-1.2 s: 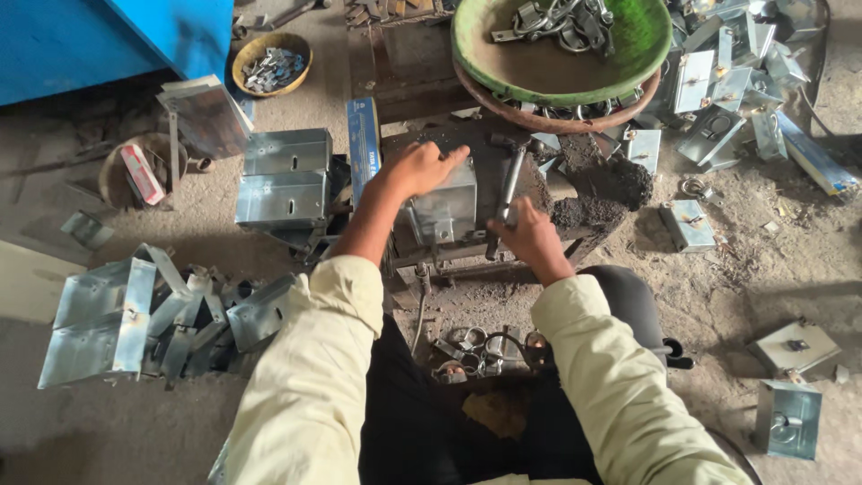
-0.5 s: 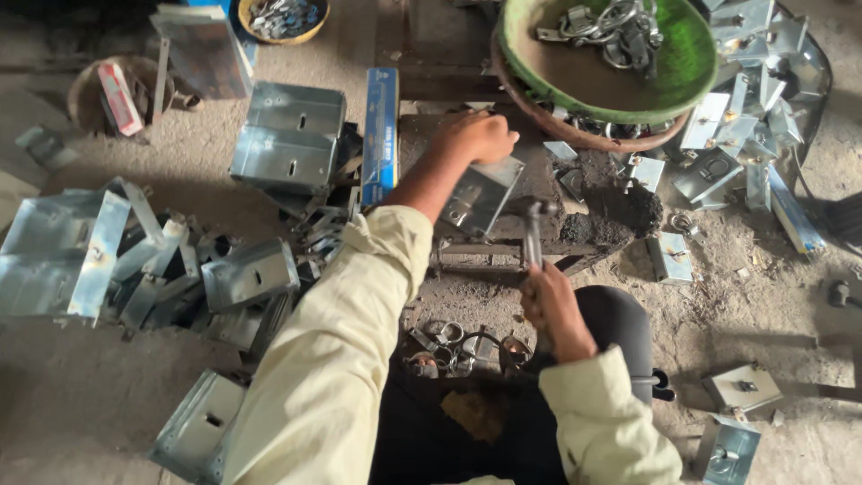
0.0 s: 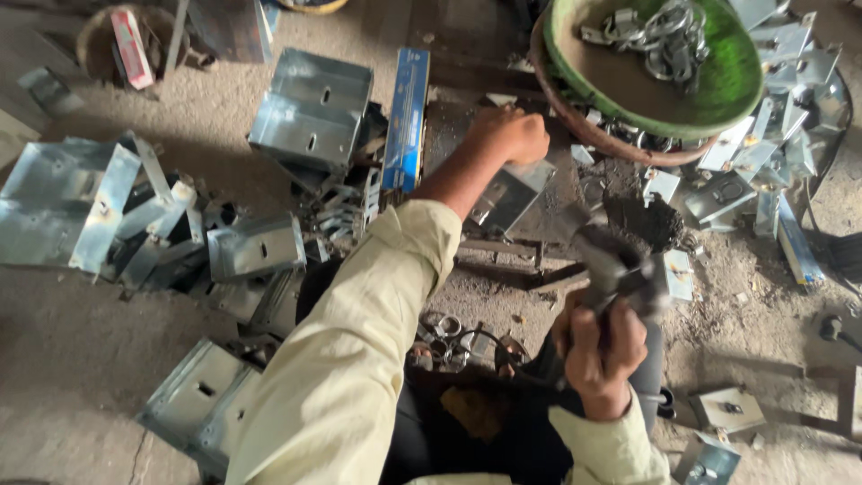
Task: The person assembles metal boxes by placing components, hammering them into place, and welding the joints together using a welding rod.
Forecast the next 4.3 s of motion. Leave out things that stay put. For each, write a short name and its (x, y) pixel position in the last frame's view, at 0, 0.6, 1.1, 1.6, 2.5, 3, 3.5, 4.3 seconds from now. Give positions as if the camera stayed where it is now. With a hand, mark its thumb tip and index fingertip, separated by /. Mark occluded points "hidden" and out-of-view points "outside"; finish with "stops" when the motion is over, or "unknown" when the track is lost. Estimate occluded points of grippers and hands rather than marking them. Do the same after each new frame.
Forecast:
metal-handled hammer: (609, 290) (535, 239) (526, 227) (566, 260) (553, 218) stops
galvanized metal box with ring latch: (509, 195) (508, 198) (500, 194) (500, 203) (489, 233) (487, 239) (482, 258) (479, 242)
left hand: (541, 133)/(528, 139) (539, 136)/(523, 146) (540, 137)/(525, 135) (533, 136)/(507, 168) (498, 287)/(484, 281) (481, 312)/(480, 270) (478, 221)/(465, 172) (487, 305)/(476, 278)
right hand: (583, 307)/(576, 313) (526, 248)/(535, 209) (525, 252)/(538, 216) (552, 238)/(559, 223) (497, 311)/(500, 293) (501, 308)/(504, 295) (498, 316)/(497, 303) (503, 300)/(505, 293)

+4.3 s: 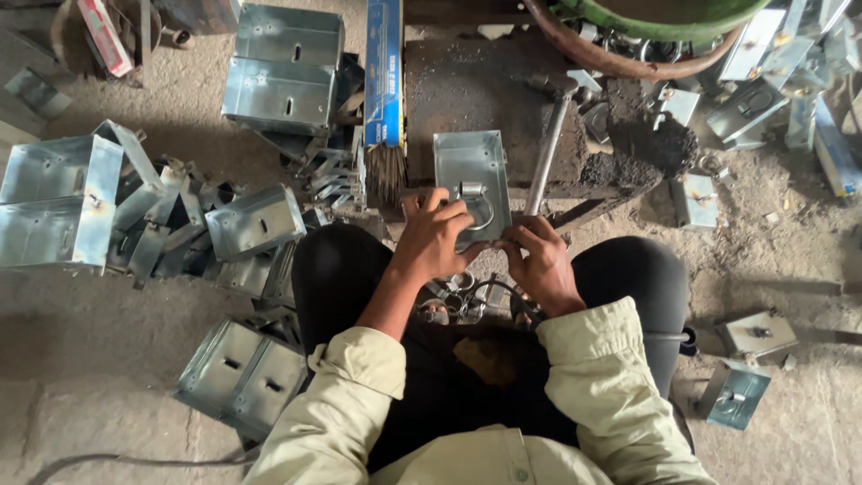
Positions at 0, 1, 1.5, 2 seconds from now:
left hand: (486, 249)/(473, 223) (490, 221)/(480, 215) (484, 227)/(480, 220) (490, 230)/(482, 222)

